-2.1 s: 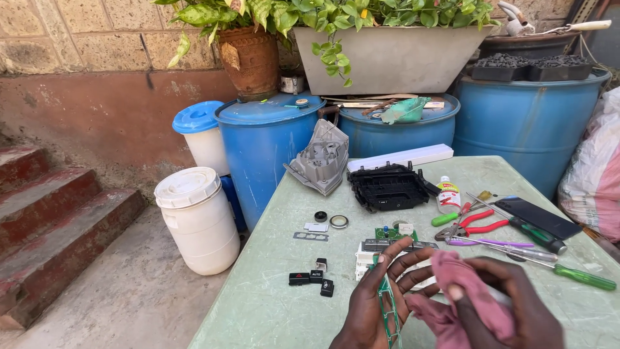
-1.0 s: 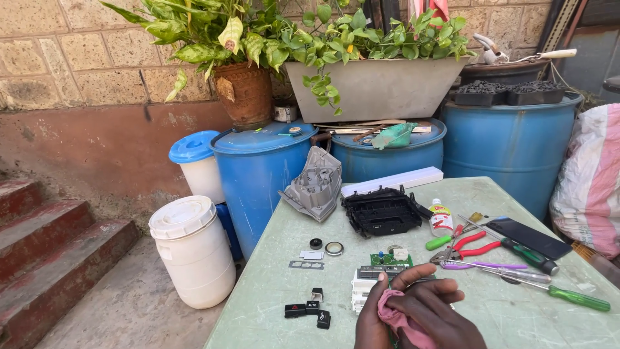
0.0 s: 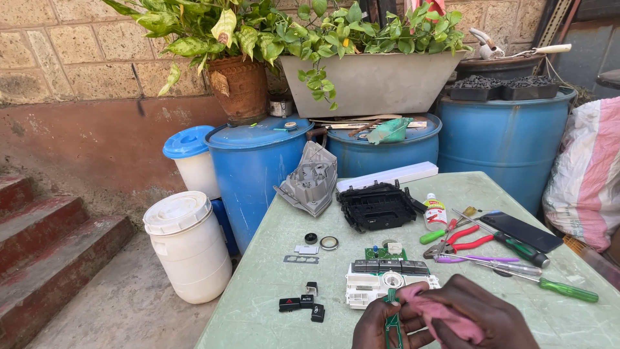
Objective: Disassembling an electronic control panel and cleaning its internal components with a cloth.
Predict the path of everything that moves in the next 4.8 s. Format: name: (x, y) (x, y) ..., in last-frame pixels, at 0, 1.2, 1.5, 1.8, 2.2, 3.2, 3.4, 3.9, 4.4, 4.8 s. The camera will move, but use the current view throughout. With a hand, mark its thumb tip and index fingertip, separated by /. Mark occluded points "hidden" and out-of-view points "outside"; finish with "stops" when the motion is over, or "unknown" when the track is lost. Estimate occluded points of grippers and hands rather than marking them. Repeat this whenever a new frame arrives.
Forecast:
pink cloth: (441, 312) (497, 263) stops
long green circuit strip: (392, 325) (361, 254) (355, 229) (362, 240) (373, 249) (384, 261) (398, 260) (406, 259) (396, 264) (384, 279)
left hand: (398, 309)/(423, 289) (344, 228)/(374, 232) (356, 229)/(360, 225) (354, 229)/(352, 229) (365, 239)/(360, 241) (389, 260)/(389, 261) (403, 265)/(402, 247) (412, 274)/(408, 252) (393, 261)/(396, 249) (371, 265)/(374, 261)
right hand: (427, 319)/(417, 295) (418, 263)/(410, 245) (409, 235)/(402, 235) (418, 246)/(411, 245) (422, 281)/(415, 273) (435, 260)/(427, 256) (424, 266)/(411, 250) (418, 279)/(405, 262) (428, 285)/(416, 273) (425, 302)/(412, 293)

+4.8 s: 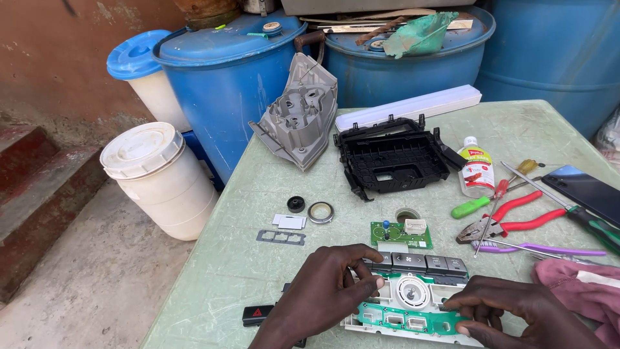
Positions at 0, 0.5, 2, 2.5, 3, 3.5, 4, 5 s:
long green circuit strip: (402, 321) (405, 324) (421, 327) (425, 326) (426, 327) (447, 333) (447, 333) (482, 274)
white control panel with grey buttons: (412, 293) (412, 293) (412, 293) (412, 293) (412, 293) (412, 293) (411, 293) (438, 249)
left hand: (381, 281)/(386, 267) (373, 287)/(372, 295) (381, 314)/(387, 320) (384, 311)/(391, 316) (389, 310)/(390, 315) (441, 341)/(438, 322) outside/(486, 277) (500, 286)/(456, 207)
right hand: (459, 330)/(440, 312) (462, 335)/(443, 318) (481, 321)/(455, 303) (481, 319)/(457, 304) (477, 319)/(457, 303) (491, 314)/(469, 296) (507, 278)/(493, 280) (486, 274)/(477, 245)

